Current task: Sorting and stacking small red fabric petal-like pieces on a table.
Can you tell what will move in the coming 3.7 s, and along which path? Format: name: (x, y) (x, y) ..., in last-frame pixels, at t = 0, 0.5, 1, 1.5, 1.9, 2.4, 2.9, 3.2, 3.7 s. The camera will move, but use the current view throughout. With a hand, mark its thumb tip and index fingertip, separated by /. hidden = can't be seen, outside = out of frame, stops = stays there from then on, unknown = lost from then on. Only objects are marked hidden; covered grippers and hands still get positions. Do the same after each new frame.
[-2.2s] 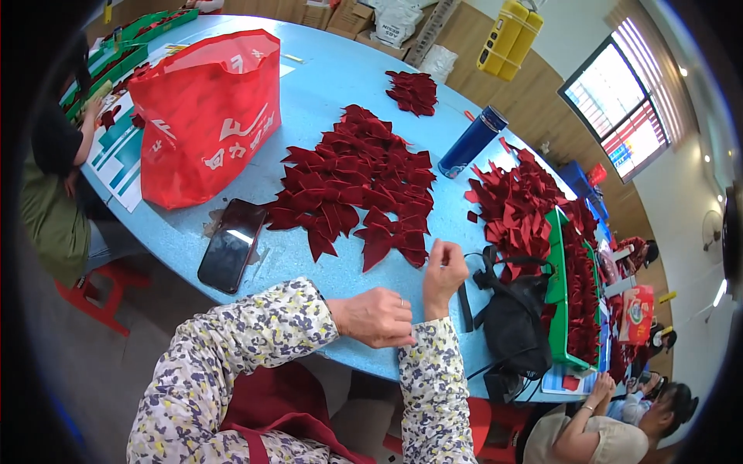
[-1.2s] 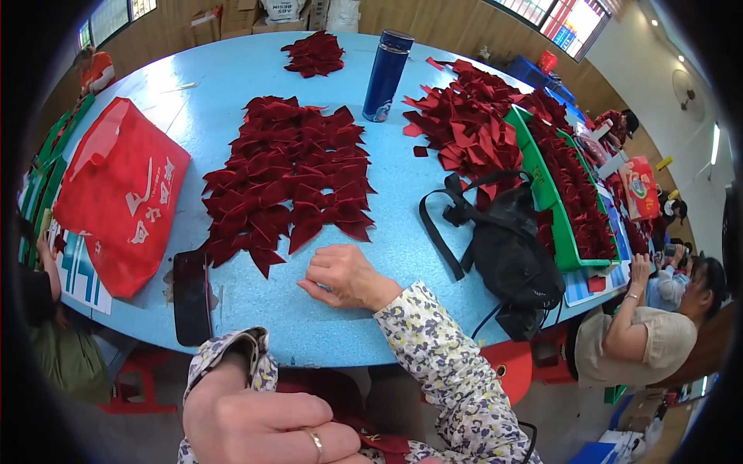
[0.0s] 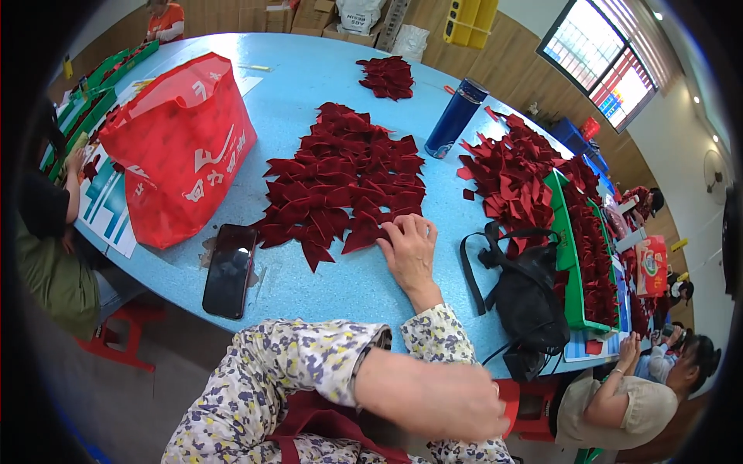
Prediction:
dark red fabric bow: (381, 227) (385, 224) (393, 225) (393, 225) (393, 227) (390, 224) (394, 225) (393, 229) (395, 231)
left hand: (468, 426)/(474, 411) (367, 205)/(359, 200) (376, 227)/(373, 221) (384, 232)/(384, 223) (384, 235)/(388, 227) (385, 235)/(387, 225) (385, 236)/(390, 227) (388, 241)/(393, 232) (389, 234)/(391, 231)
right hand: (383, 242)/(388, 222) (388, 239)/(395, 227) (401, 233)/(409, 222) (396, 236)/(399, 221) (399, 232)/(397, 223) (394, 234)/(396, 222) (399, 237)/(397, 225) (394, 241)/(396, 229) (395, 247)/(395, 236)

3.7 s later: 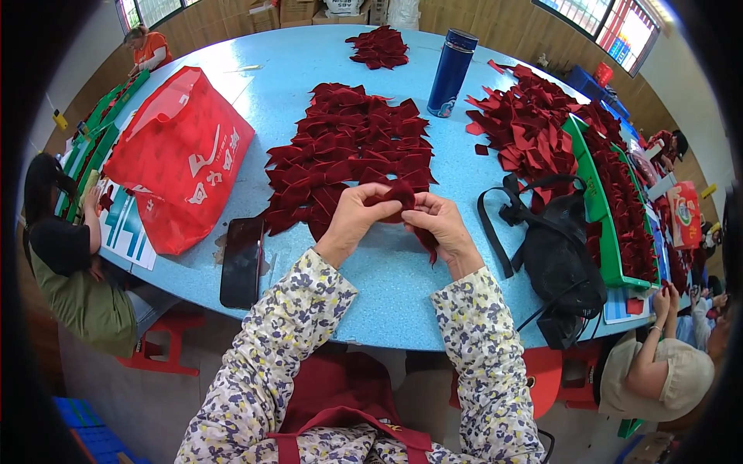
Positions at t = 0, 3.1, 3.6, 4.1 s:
right hand: (405, 215)/(404, 203) (358, 314)/(352, 311) (404, 402)/(405, 399) (418, 403)/(418, 401)

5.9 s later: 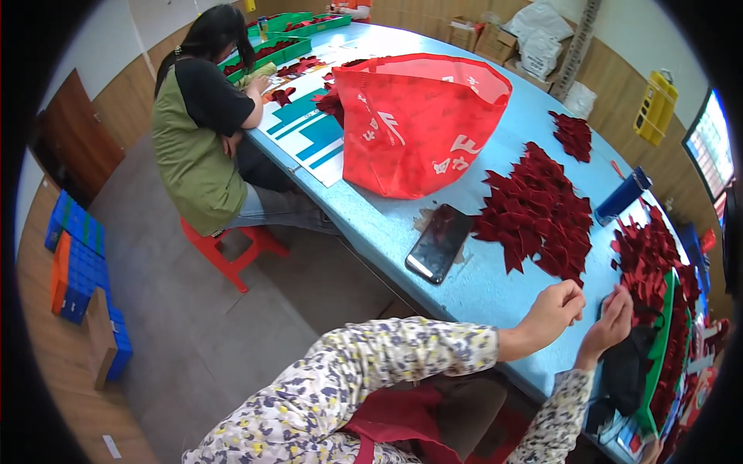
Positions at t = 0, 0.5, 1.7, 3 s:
dark red fabric bow: (562, 255) (562, 255) (569, 283) (561, 273)
left hand: (582, 302)/(580, 309) (564, 260)/(563, 265) (560, 271)/(569, 252) (551, 275)/(549, 271)
right hand: (619, 299)/(613, 289) (603, 286)/(600, 280) (571, 279)/(572, 277) (556, 277)/(561, 272)

